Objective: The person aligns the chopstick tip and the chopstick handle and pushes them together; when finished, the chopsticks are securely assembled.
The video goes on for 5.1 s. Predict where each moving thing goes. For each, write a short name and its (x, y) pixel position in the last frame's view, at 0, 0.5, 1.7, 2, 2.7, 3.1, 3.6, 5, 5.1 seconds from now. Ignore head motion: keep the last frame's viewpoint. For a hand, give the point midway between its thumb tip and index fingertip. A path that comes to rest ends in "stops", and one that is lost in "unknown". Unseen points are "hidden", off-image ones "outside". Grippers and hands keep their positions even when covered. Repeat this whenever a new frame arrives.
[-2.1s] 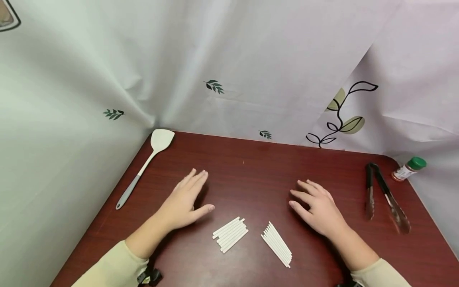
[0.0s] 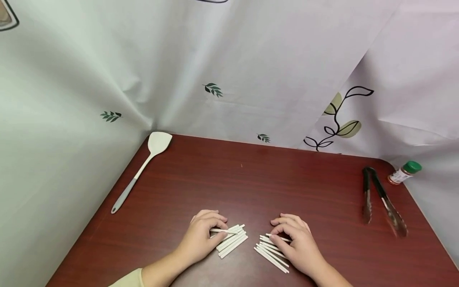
white chopstick handle: (224, 231) (230, 216) (239, 216) (240, 217) (241, 220) (241, 220) (242, 210) (236, 209) (236, 208)
white chopstick tip: (278, 238) (279, 212) (262, 217) (263, 217) (260, 221) (260, 220) (263, 204) (240, 185) (240, 184)
left hand: (223, 236) (229, 220) (240, 220) (240, 221) (241, 225) (240, 224) (238, 217) stops
right hand: (269, 240) (270, 213) (250, 221) (251, 221) (249, 225) (249, 224) (263, 207) (237, 184) (235, 183)

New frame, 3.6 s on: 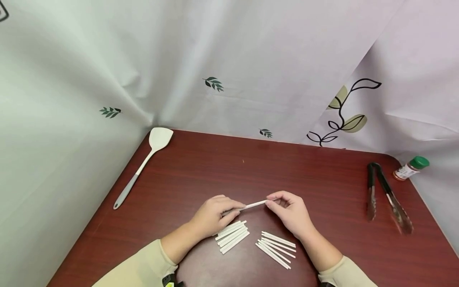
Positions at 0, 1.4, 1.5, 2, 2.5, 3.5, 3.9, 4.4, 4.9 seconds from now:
white chopstick handle: (244, 207) (238, 205) (237, 205) (235, 199) (230, 196) (212, 187) (208, 186) stops
white chopstick tip: (265, 202) (242, 182) (241, 181) (237, 177) (232, 175) (216, 167) (211, 165) stops
left hand: (240, 214) (238, 214) (237, 213) (235, 209) (229, 207) (211, 197) (205, 194) stops
right hand: (264, 204) (238, 181) (237, 180) (233, 176) (228, 174) (211, 166) (206, 165) (205, 165) (214, 161)

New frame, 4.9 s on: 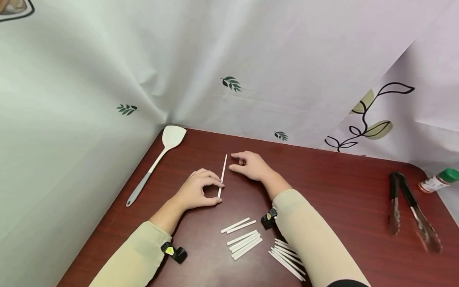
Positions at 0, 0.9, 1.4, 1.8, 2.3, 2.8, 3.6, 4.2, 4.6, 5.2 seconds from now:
white chopstick handle: (235, 225) (235, 225) (235, 225) (235, 225) (239, 226) (239, 229) (245, 228) (256, 236) (257, 238) (257, 241)
white chopstick tip: (292, 247) (292, 247) (292, 247) (292, 247) (292, 245) (291, 246) (295, 234) (282, 244) stops
left hand: (219, 196) (238, 213) (239, 221) (241, 228) (241, 229) (241, 235) (248, 232) (256, 240) (257, 242) (258, 246)
right hand: (227, 162) (286, 197) (278, 228) (278, 245) (278, 250) (279, 250) (282, 234) (270, 251) stops

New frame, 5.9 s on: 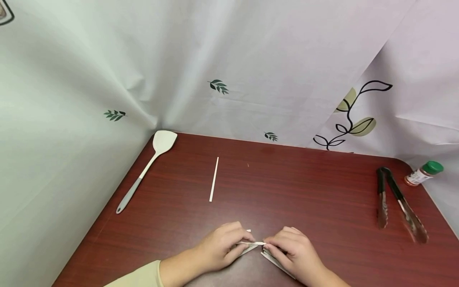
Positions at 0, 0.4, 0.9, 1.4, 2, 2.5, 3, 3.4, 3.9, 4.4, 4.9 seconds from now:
white chopstick handle: (250, 243) (252, 244) (252, 244) (255, 225) (248, 207) (244, 207) (240, 204) (232, 199) (222, 190) stops
white chopstick tip: (273, 246) (272, 246) (272, 245) (282, 217) (270, 191) (260, 189) (249, 185) (236, 179) (225, 170) (223, 168) (222, 168)
left hand: (250, 248) (252, 251) (252, 249) (246, 233) (239, 222) (237, 223) (235, 223) (230, 219) (222, 205) (219, 201) (219, 202)
right hand: (262, 250) (261, 251) (263, 250) (282, 218) (273, 186) (258, 188) (246, 184) (232, 178) (221, 169) (220, 165) unknown

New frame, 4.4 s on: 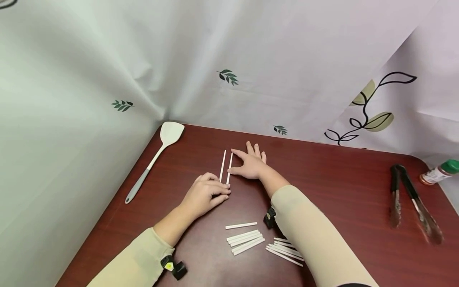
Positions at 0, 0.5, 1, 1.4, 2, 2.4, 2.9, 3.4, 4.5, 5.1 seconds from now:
white chopstick handle: (241, 226) (241, 226) (241, 226) (241, 226) (241, 226) (241, 226) (250, 229) (251, 227) (260, 231) (268, 249)
left hand: (227, 195) (227, 196) (228, 197) (229, 197) (247, 217) (247, 227) (247, 230) (249, 229) (252, 230) (258, 242)

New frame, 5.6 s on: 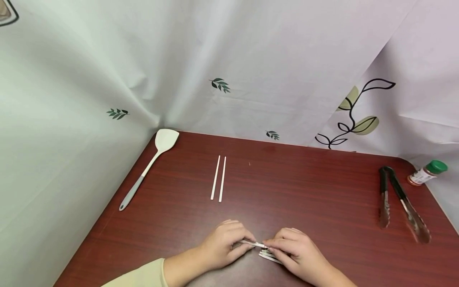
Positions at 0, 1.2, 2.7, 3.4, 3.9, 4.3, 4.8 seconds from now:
white chopstick handle: (251, 243) (253, 245) (255, 215) (243, 216) (236, 206) (232, 196) (230, 192)
white chopstick tip: (275, 248) (272, 248) (279, 202) (251, 189) (242, 182) (236, 173) (234, 170)
left hand: (252, 248) (254, 254) (244, 227) (241, 226) (235, 216) (230, 205) (228, 200)
right hand: (265, 251) (264, 252) (279, 202) (248, 189) (238, 180) (233, 171) (230, 167)

